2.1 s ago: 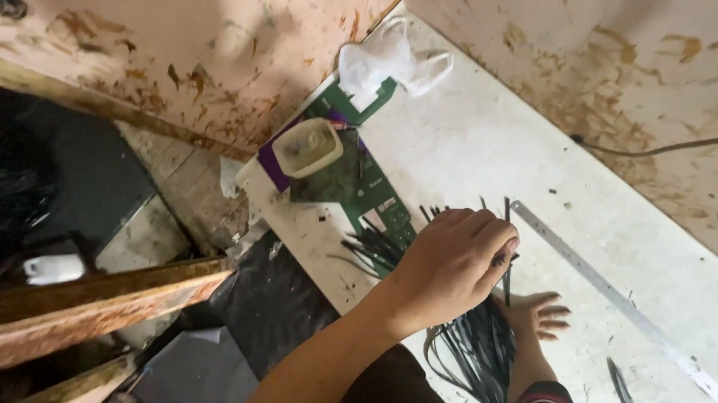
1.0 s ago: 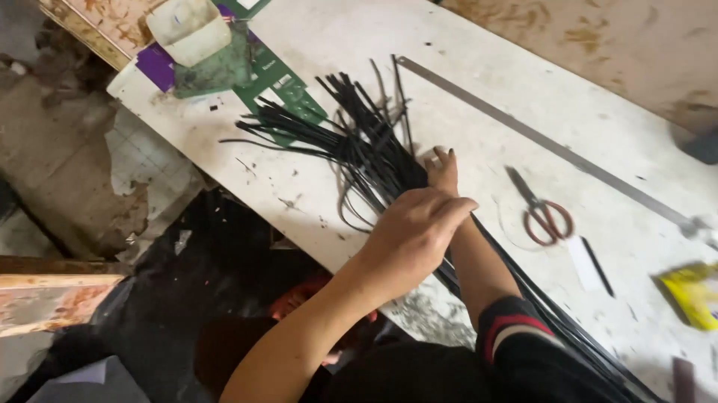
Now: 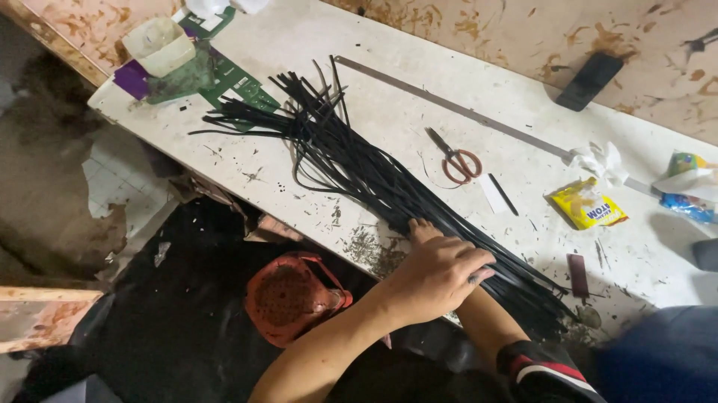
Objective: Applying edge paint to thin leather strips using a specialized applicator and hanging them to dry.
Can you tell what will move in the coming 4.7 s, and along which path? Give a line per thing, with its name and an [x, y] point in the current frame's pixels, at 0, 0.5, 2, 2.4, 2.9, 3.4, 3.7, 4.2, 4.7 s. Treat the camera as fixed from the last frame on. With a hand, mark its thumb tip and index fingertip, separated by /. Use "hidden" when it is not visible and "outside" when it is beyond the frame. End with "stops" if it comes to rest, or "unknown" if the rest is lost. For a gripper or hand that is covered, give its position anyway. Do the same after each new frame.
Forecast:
left hand: [490, 274]/[494, 260] [497, 292]/[505, 280] outside outside outside outside outside outside outside
right hand: [406, 236]/[410, 227] [457, 226]/[457, 220] outside outside outside outside outside outside outside

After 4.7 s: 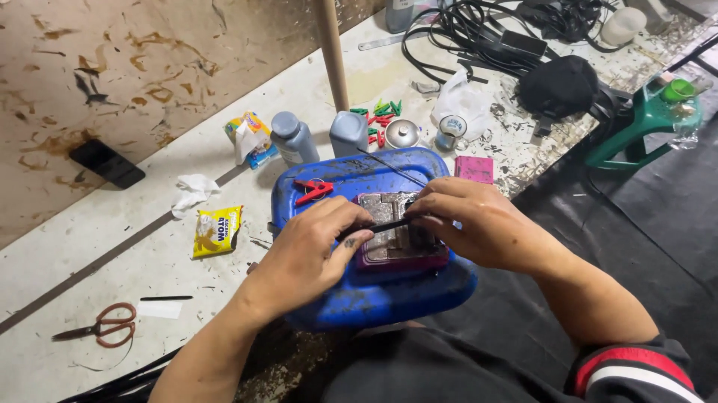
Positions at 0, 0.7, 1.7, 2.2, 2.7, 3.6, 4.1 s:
thin black leather strip: [389, 225] [390, 220] [421, 218] [428, 218] [434, 219] [416, 222] [415, 225]
left hand: [369, 234]/[373, 225] [367, 228]/[371, 225] [399, 225]/[396, 234] [400, 225]/[396, 235] [396, 228]/[391, 236] stops
right hand: [418, 218]/[412, 218] [418, 214]/[411, 217] [446, 215]/[437, 221] [462, 215]/[451, 219] [477, 216]/[463, 222] [442, 223]/[431, 226] [439, 225]/[430, 230]

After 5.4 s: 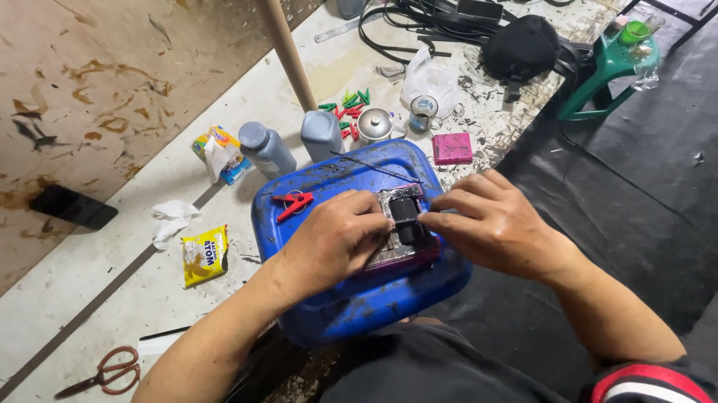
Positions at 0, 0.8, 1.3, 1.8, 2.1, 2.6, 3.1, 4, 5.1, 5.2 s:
thin black leather strip: [406, 221] [420, 219] [423, 220] [421, 222] [403, 225] [407, 224] [409, 224] [424, 222] [412, 225] [408, 225]
left hand: [382, 229]/[382, 240] [382, 230]/[384, 240] [382, 232]/[380, 243] [388, 232]/[390, 236] [385, 231]/[389, 236] [390, 233]/[398, 232] stops
right hand: [431, 222]/[424, 224] [461, 214]/[453, 219] [464, 219]/[460, 223] [458, 222]/[449, 220] [427, 226]/[417, 220] [429, 225]/[419, 220] [431, 224]/[421, 219] [459, 225]/[448, 220] [437, 228]/[425, 219] [435, 224]/[416, 222]

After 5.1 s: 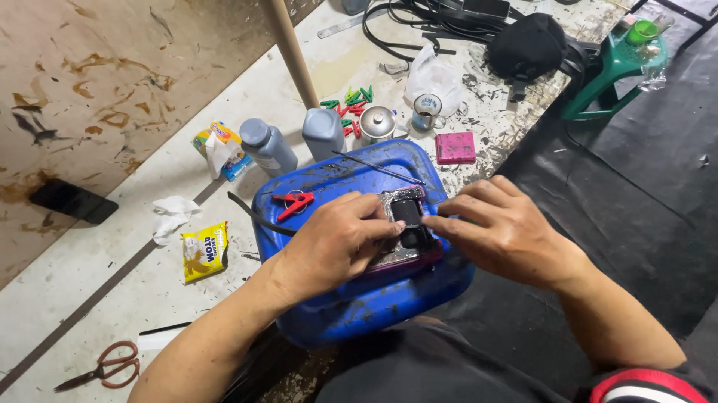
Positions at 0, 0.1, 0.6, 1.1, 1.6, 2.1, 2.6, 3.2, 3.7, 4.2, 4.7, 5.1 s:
left hand: [392, 239]/[403, 237] [392, 237]/[401, 237] [393, 237]/[398, 237] [392, 235]/[399, 235] [388, 234]/[401, 234] [388, 236]/[404, 229] [386, 234]/[388, 233] [394, 240]/[390, 242] [392, 237]/[393, 243] [391, 238]/[394, 241] [396, 237]/[400, 237] [393, 238]/[399, 237]
right hand: [439, 230]/[426, 220] [437, 226]/[417, 223] [435, 225]/[418, 222] [436, 223]/[417, 221] [434, 223]/[417, 221] [434, 221]/[432, 215] [435, 222]/[422, 225] [442, 229]/[429, 228] [454, 226]/[438, 226] stops

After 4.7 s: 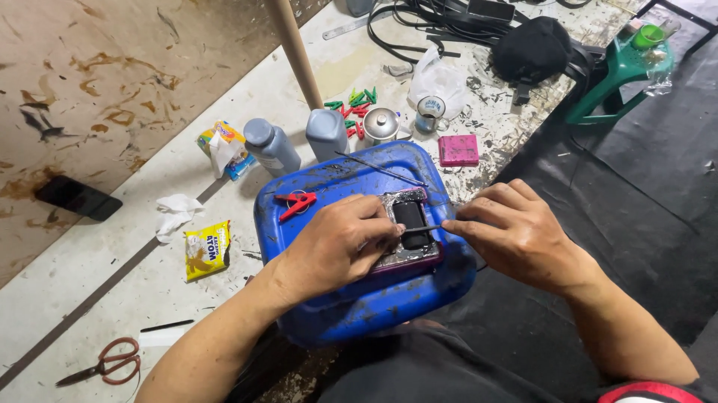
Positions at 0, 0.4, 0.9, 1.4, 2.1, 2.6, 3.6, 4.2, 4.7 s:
thin black leather strip: [423, 228] [422, 229] [423, 227] [433, 226] [452, 220] [469, 222] outside outside outside
left hand: [397, 239]/[401, 239] [394, 240]/[400, 239] [393, 240]/[406, 232] [394, 245]/[414, 230] [411, 226]/[434, 201] [437, 230]/[427, 215] outside outside outside
right hand: [460, 227]/[443, 224] [458, 230]/[443, 227] [458, 228]/[441, 225] [468, 226]/[454, 223] [495, 217]/[479, 215] [518, 227]/[506, 224] outside outside outside

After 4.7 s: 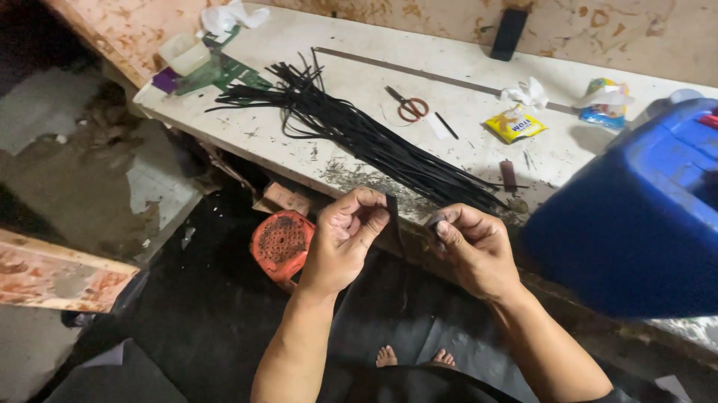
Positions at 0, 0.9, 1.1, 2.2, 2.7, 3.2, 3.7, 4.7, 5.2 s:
thin black leather strip: [399, 235] [306, 222] [304, 231] [282, 263] [265, 263] [257, 236] [240, 171] [176, 35] [155, 12]
left hand: [386, 209]/[386, 209] [297, 217]/[294, 215] [284, 227]/[281, 227] [174, 272]/[163, 295] [155, 296]/[139, 309] [170, 290]/[160, 299] [186, 240]/[178, 246] [159, 126]/[160, 135] [139, 103]/[142, 114]
right hand: [438, 222]/[434, 228] [340, 253]/[355, 239] [318, 256]/[341, 247] [342, 260]/[349, 258] [336, 241]/[342, 239] [310, 209]/[316, 213] [261, 132]/[269, 135] outside outside

